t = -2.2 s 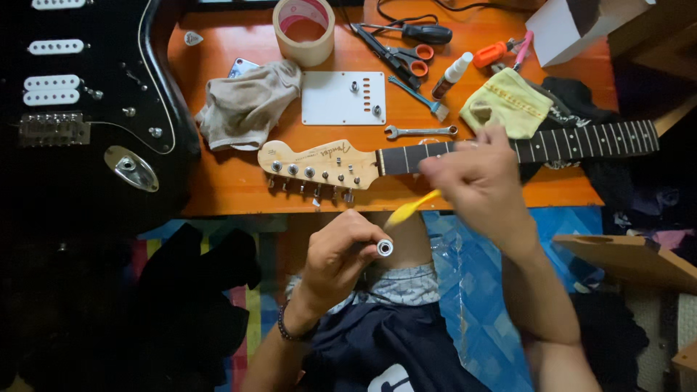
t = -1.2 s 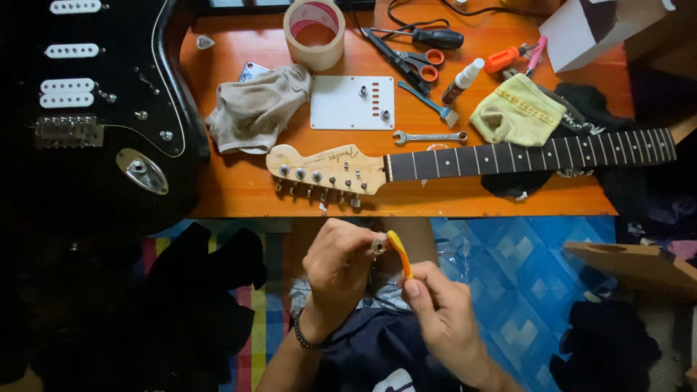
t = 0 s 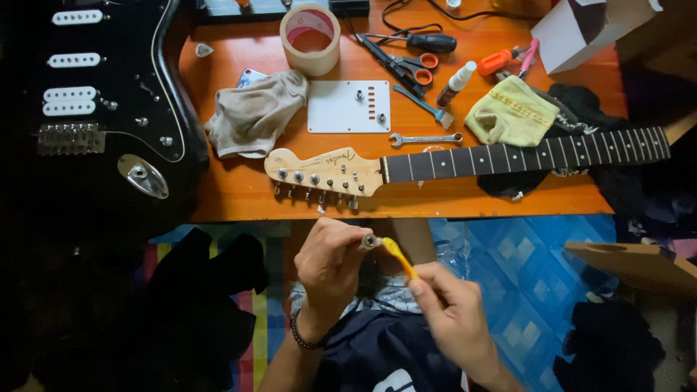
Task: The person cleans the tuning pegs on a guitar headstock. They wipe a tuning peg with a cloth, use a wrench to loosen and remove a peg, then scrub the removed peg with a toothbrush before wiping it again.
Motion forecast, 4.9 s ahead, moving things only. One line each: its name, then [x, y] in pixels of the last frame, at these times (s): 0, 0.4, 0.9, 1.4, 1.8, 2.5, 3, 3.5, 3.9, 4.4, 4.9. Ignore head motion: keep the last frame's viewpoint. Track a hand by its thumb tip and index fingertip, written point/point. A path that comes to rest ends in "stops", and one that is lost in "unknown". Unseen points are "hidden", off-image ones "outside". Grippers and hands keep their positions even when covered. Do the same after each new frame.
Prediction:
yellow and orange toothbrush: [409, 269] [431, 233] [426, 257] [420, 266] [406, 275] [399, 274] [415, 266] [412, 266] [408, 269] [411, 263] [414, 263]
small chrome tuning peg bushing: [369, 241] [402, 250] [393, 249] [385, 248] [375, 252] stops
left hand: [367, 238]/[366, 236] [394, 247]/[398, 241] [396, 251]/[407, 237] [383, 248]/[380, 258] [380, 258]/[373, 261] [382, 261]/[390, 270] [365, 253]/[364, 258] [363, 253]/[364, 254] [368, 251]/[365, 250] stops
right hand: [412, 283]/[402, 282] [412, 249]/[408, 249] [405, 250]/[407, 246] [419, 281]/[402, 269] [404, 280]/[394, 279] [399, 284]/[390, 286] [418, 279]/[406, 284] [413, 276]/[401, 284] [410, 278]/[396, 274] [414, 268]/[407, 261] [419, 266]/[412, 263]

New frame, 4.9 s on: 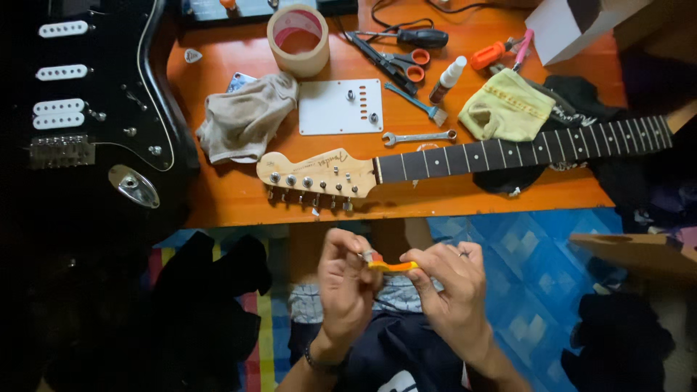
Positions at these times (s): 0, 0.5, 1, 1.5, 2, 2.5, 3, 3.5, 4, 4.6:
yellow and orange toothbrush: [404, 266] [400, 265] [395, 263] [398, 261] [407, 264] [406, 267] [413, 268] [399, 276] [416, 287] [428, 276]
small chrome tuning peg bushing: [362, 255] [356, 252] [353, 249] [360, 252] [366, 255] [372, 256] [370, 260] [371, 264] [372, 268] [361, 260]
left hand: [355, 251]/[358, 253] [344, 246]/[347, 248] [347, 247]/[349, 246] [360, 253]/[364, 253] [370, 252]/[371, 253] [371, 251]/[373, 252] [364, 254]/[366, 253] [371, 270]/[369, 273] [371, 269]/[379, 280] [350, 260]/[365, 274]
right hand: [408, 268]/[402, 265] [403, 268]/[399, 265] [397, 266]/[394, 266] [403, 263]/[396, 263] [410, 266]/[406, 258] [408, 269]/[406, 259] [416, 268]/[413, 257] [395, 284]/[385, 282] [413, 296]/[406, 285] [426, 286]/[418, 276]

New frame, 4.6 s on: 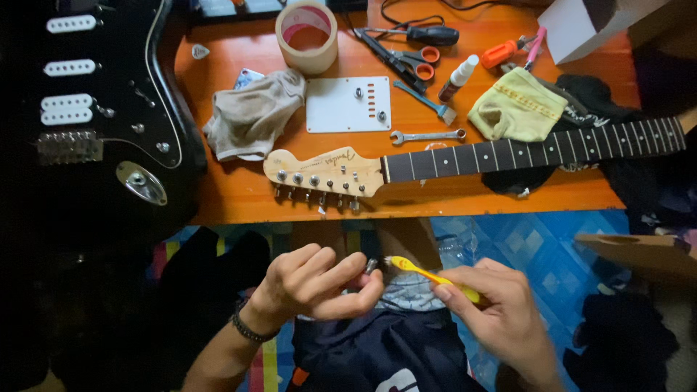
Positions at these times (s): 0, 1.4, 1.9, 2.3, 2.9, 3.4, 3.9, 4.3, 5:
yellow and orange toothbrush: [438, 280] [434, 279] [428, 277] [429, 279] [415, 279] [413, 280] [418, 278] [411, 279] [417, 277]
small chrome tuning peg bushing: [371, 265] [384, 273] [381, 274] [379, 274] [369, 274] [362, 274] [360, 272] [360, 273] [366, 275]
left hand: [361, 265]/[376, 279] [371, 270]/[384, 289] [380, 272]/[391, 293] [368, 269]/[381, 289] [366, 271]/[379, 287] [347, 272]/[363, 291] [344, 270]/[364, 287] stops
right hand: [435, 290]/[427, 280] [433, 285]/[426, 279] [425, 285]/[420, 278] [428, 286]/[422, 281] [411, 284]/[404, 281] [412, 285]/[405, 284] [413, 284]/[406, 277] [406, 287]/[399, 282] [415, 287]/[407, 282]

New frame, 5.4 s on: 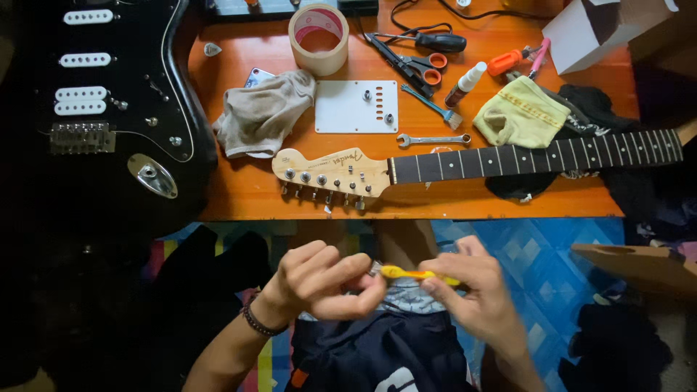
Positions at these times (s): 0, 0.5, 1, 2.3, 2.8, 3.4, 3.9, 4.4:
yellow and orange toothbrush: [423, 275] [423, 278] [425, 279] [415, 237] [443, 182] [398, 137] [335, 85] [335, 83]
small chrome tuning peg bushing: [375, 269] [378, 271] [378, 274] [367, 258] [379, 198] [337, 156] hidden hidden
grey-beige cloth: [262, 113] [262, 113] [262, 113] [262, 113] [267, 107] [280, 100] [287, 119] [294, 117]
left hand: [356, 265]/[377, 283] [358, 268]/[379, 286] [361, 270]/[382, 290] [359, 258]/[363, 252] [301, 124]/[291, 106] [240, 68]/[252, 77] [270, 112]/[269, 94] [286, 112]/[287, 102]
right hand: [419, 285]/[415, 279] [420, 287]/[415, 283] [423, 284]/[419, 286] [364, 265]/[399, 263] [373, 201]/[419, 210] [329, 159]/[350, 163] [279, 107]/[321, 120] [294, 109]/[323, 118]

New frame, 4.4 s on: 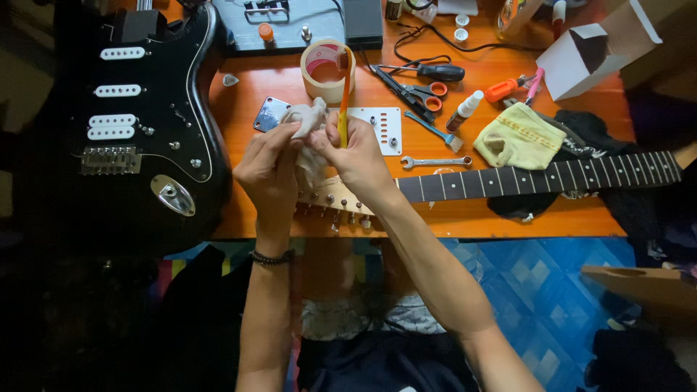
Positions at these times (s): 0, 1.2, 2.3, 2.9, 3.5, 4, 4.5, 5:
yellow and orange toothbrush: [344, 109] [346, 109] [343, 107] [325, 117] [333, 95] [373, 127] [404, 166] [404, 180]
small chrome tuning peg bushing: hidden hidden hidden [285, 124] [312, 144] [332, 159] [361, 199] [363, 211]
grey-beige cloth: [307, 139] [306, 144] [309, 140] [296, 135] [304, 136] [281, 123] [278, 134] [278, 134]
left hand: [300, 135]/[301, 126] [282, 121]/[291, 126] [288, 130]/[290, 93] [276, 123]/[271, 104] [286, 123]/[287, 103] [251, 122]/[223, 88] [362, 209]/[367, 185] [361, 214]/[368, 199]
right hand: [307, 132]/[333, 140] [293, 134]/[335, 138] [298, 133]/[330, 132] [291, 133]/[318, 144] [298, 129]/[323, 122] [333, 162]/[364, 154] [358, 199]/[393, 189] [365, 212]/[398, 201]

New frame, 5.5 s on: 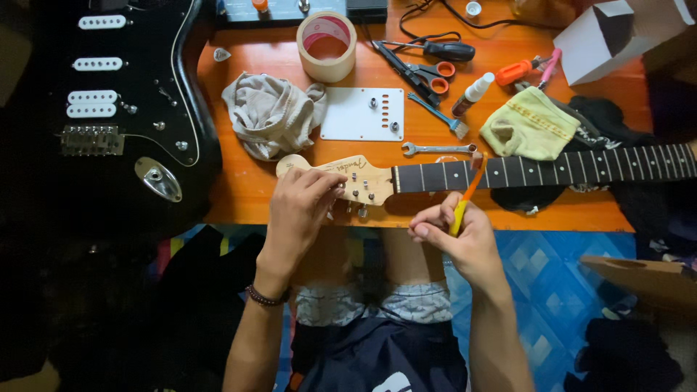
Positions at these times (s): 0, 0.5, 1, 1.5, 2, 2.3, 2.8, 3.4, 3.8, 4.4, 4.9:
yellow and orange toothbrush: [465, 200] [469, 216] [463, 223] [462, 226] [458, 230] [457, 233] [450, 236] [462, 205] [487, 149] [444, 127] [421, 121]
left hand: [341, 189]/[346, 181] [342, 190]/[345, 185] [343, 189]/[351, 179] [337, 193]/[347, 182] [344, 192]/[341, 179] [340, 191]/[342, 189] [341, 191]/[342, 181] [348, 192]/[337, 184] [347, 191]/[345, 184] [344, 188]/[333, 189] [342, 190]/[332, 188]
right hand: [417, 227]/[449, 222] [424, 244]/[454, 240] [421, 250]/[449, 245] [420, 254]/[446, 249] [417, 258]/[444, 252] [415, 261]/[441, 255] [409, 264]/[438, 257] [441, 214]/[444, 222] [471, 163]/[472, 163] [441, 131]/[441, 125] [423, 126]/[424, 122]

